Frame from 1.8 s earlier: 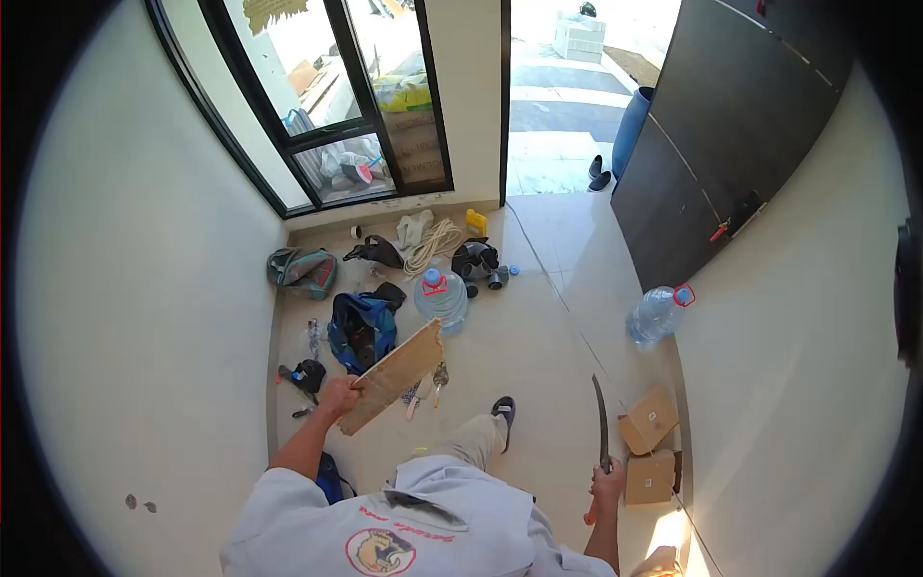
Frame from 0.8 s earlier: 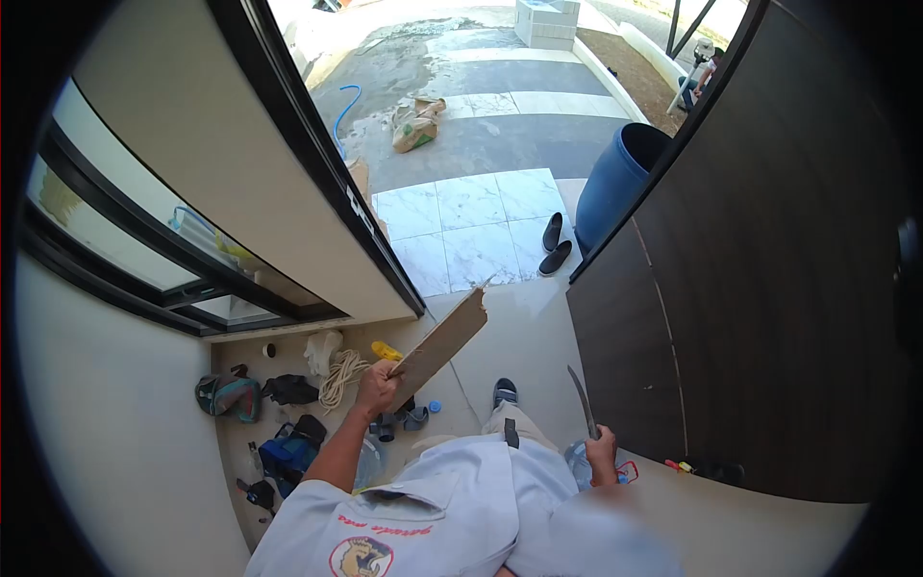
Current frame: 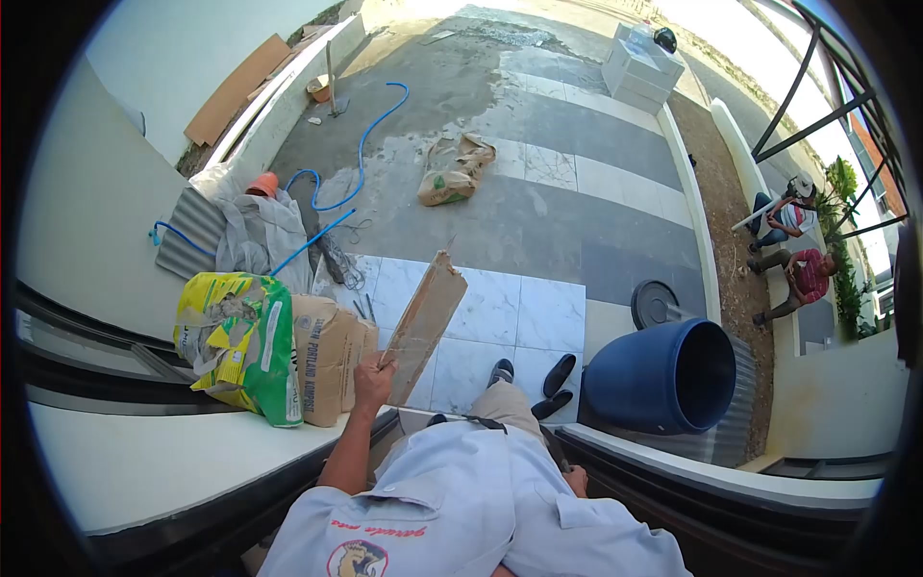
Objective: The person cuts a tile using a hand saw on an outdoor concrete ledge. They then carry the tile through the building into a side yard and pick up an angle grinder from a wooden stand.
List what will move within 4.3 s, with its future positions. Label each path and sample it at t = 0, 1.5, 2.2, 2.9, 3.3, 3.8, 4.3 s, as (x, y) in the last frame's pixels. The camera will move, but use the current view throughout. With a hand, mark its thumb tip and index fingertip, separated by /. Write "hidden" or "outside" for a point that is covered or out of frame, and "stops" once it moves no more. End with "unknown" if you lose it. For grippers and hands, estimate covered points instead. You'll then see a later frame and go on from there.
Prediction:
flat brown tile: (423, 326) (468, 77) (436, 36) (393, 20) (366, 13) (341, 16) (324, 23)
curved hand saw: (558, 454) (586, 99) (515, 42) (467, 12) (426, 4) outside (341, 2)
left hand: (393, 364)/(392, 358) (463, 81)/(461, 82) (436, 38)/(436, 39) (393, 20)/(392, 22) (366, 14)/(366, 15) (341, 16)/(341, 17) (323, 23)/(323, 25)
right hand: (562, 474)/(566, 469) (595, 105)/(597, 106) (548, 67)/(551, 68) (474, 12)/(477, 12) (434, 2)/(436, 2) outside outside

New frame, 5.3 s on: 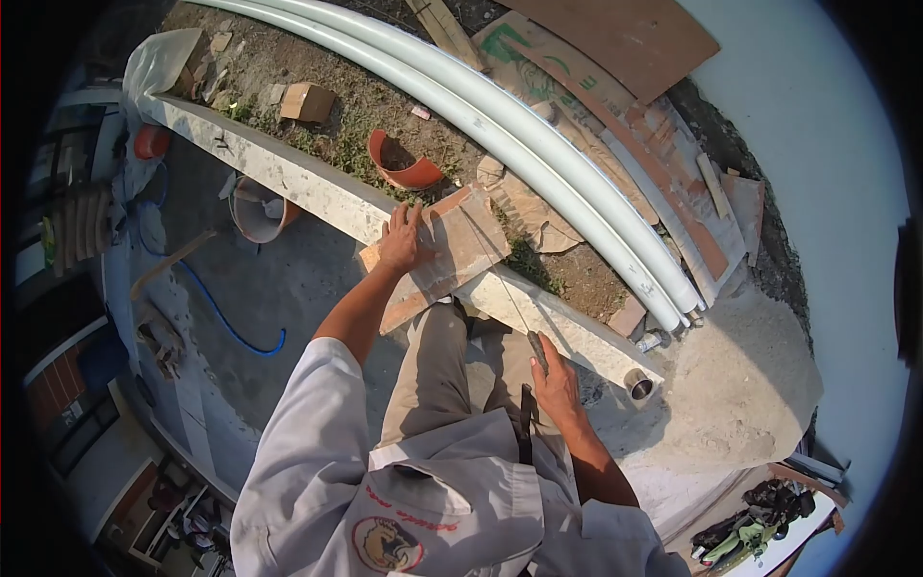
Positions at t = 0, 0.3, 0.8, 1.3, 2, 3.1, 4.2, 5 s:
curved hand saw: (518, 309) (521, 312) (499, 265) (499, 256) (485, 252) (465, 213) (478, 242) (479, 243)
left hand: (431, 256)/(419, 204) (438, 266)/(422, 205) (467, 209)/(457, 218) (471, 206)/(458, 214) (460, 207)/(445, 223) (457, 209)/(445, 224) (462, 254)/(436, 224) (464, 261)/(435, 223)
right hand: (535, 361)/(543, 334) (538, 370)/(548, 345) (512, 317)/(522, 285) (503, 305)/(513, 271) (493, 303)/(501, 267) (479, 253)/(482, 220) (494, 292)/(495, 256) (495, 291)/(496, 256)

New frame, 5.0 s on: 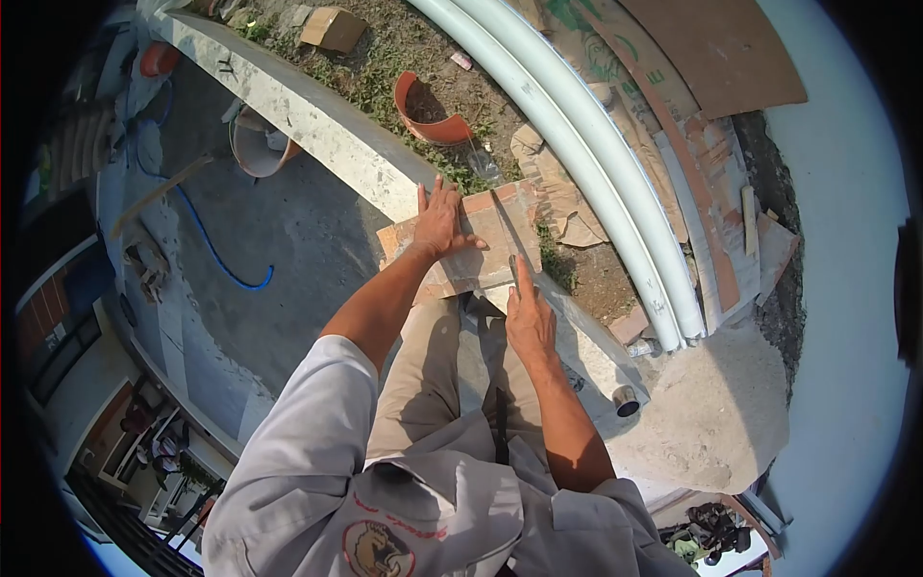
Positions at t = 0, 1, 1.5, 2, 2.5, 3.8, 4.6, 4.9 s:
curved hand saw: (506, 238) (495, 254) (481, 241) (492, 262) (505, 280) (482, 231) (495, 254) (520, 292)
right hand: (513, 295)/(523, 258) (521, 313)/(518, 273) (507, 293)/(500, 252) (526, 320)/(519, 278) (540, 340)/(536, 300) (514, 286)/(505, 247) (519, 303)/(515, 268) (547, 352)/(543, 315)

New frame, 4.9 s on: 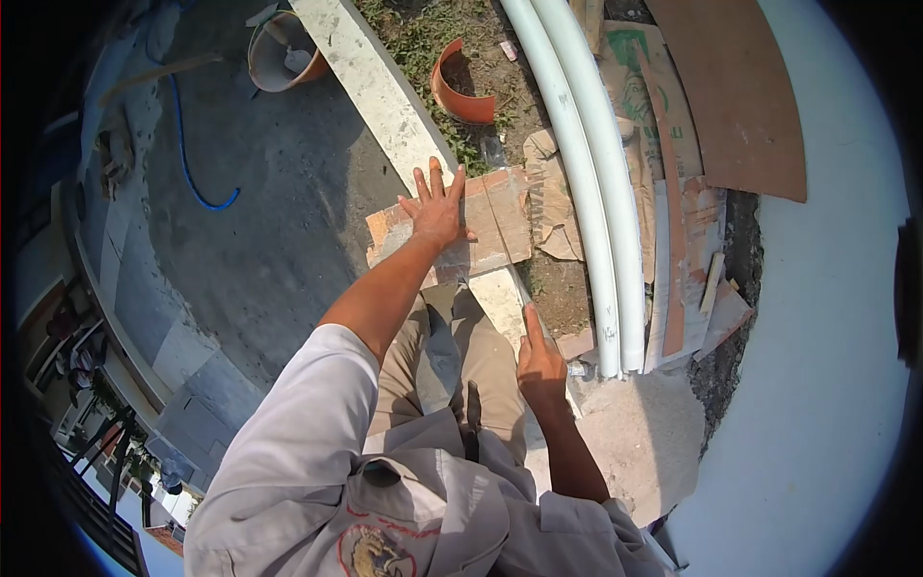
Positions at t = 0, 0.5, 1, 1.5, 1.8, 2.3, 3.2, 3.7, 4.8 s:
flat brown tile: (454, 229) (460, 214) (459, 213) (459, 216) (460, 218) (460, 221) (462, 214) (463, 213) (446, 225)
curved hand saw: (515, 281) (522, 275) (536, 300) (521, 264) (539, 305) (519, 255) (514, 236) (537, 295) (531, 241)
right hand: (524, 345)/(533, 308) (540, 350)/(543, 311) (550, 359)/(555, 322) (536, 323)/(538, 288) (552, 363)/(556, 327) (531, 308)/(536, 272) (526, 294)/(533, 258) (549, 361)/(554, 326) (543, 300)/(555, 266)

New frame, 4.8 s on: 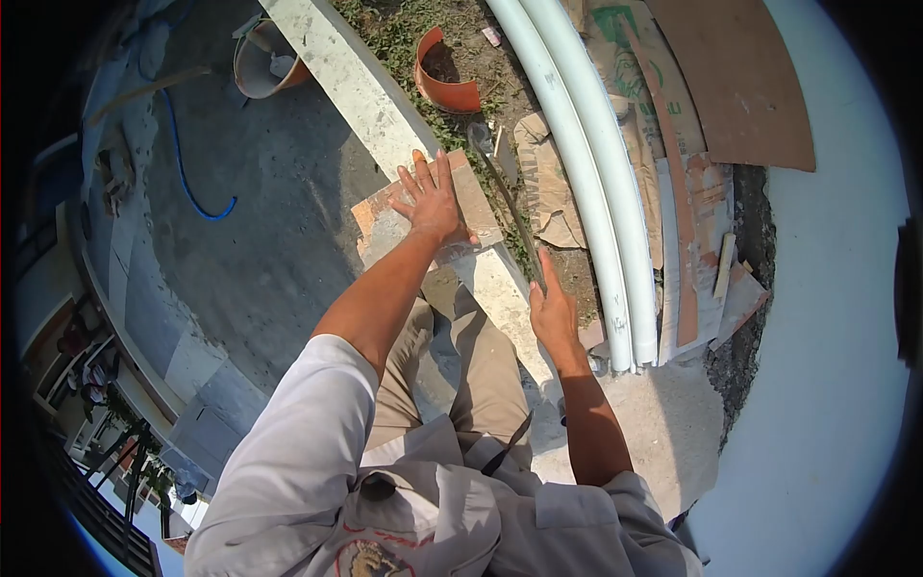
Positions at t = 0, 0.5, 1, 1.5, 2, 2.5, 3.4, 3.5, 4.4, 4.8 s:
flat brown tile: (428, 213) (410, 255) (437, 213) (438, 212) (450, 239) (446, 236) stops
curved hand saw: (519, 224) (624, 259) (524, 241) (512, 242) (523, 267) (510, 277) (489, 246) (480, 218) (486, 225) (489, 225)
left hand: (473, 240)/(438, 153) (400, 215)/(395, 212) (435, 264)/(442, 266) (444, 257)/(414, 240) (449, 235)/(402, 187) (475, 242)/(424, 179) (484, 248)/(434, 186) stops
right hand: (536, 288)/(547, 249) (618, 351)/(642, 320) (537, 331)/(557, 292) (533, 321)/(546, 286) (548, 347)/(560, 313) (530, 336)/(541, 301) (512, 309)/(517, 265) (498, 264)/(496, 220) (499, 276)/(504, 232) (499, 275)/(507, 235)

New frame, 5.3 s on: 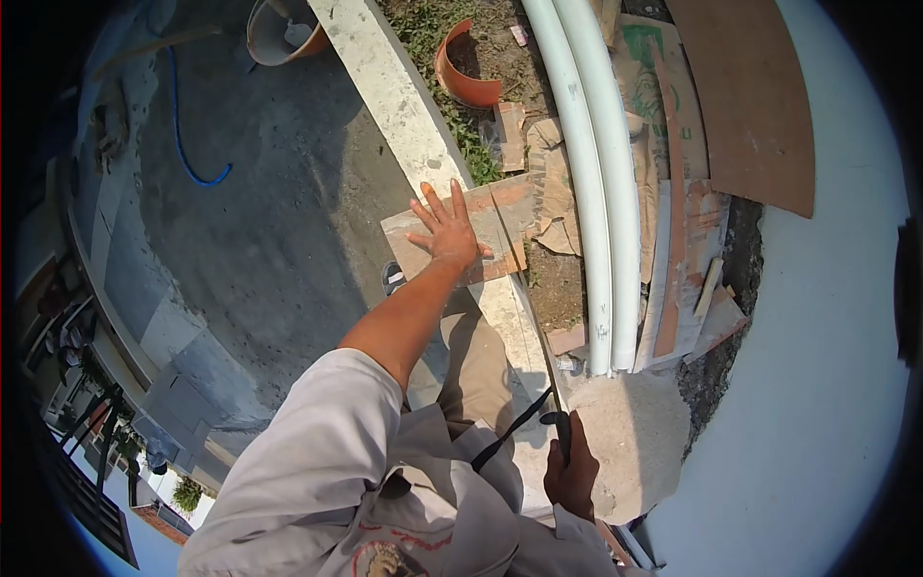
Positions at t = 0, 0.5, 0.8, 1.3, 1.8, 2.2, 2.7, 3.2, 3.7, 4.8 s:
curved hand saw: (547, 361) (544, 308) (544, 290) (518, 263) (505, 260) (512, 294) (505, 241) (505, 239) (504, 237) (513, 280)
right hand: (555, 439)/(573, 409) (567, 386)/(554, 390) (564, 371)/(553, 373) (534, 337)/(546, 312) (514, 330)/(532, 302) (520, 364)/(539, 334) (509, 284)/(524, 267) (509, 291)/(523, 272) (505, 287)/(524, 257) (520, 352)/(540, 319)

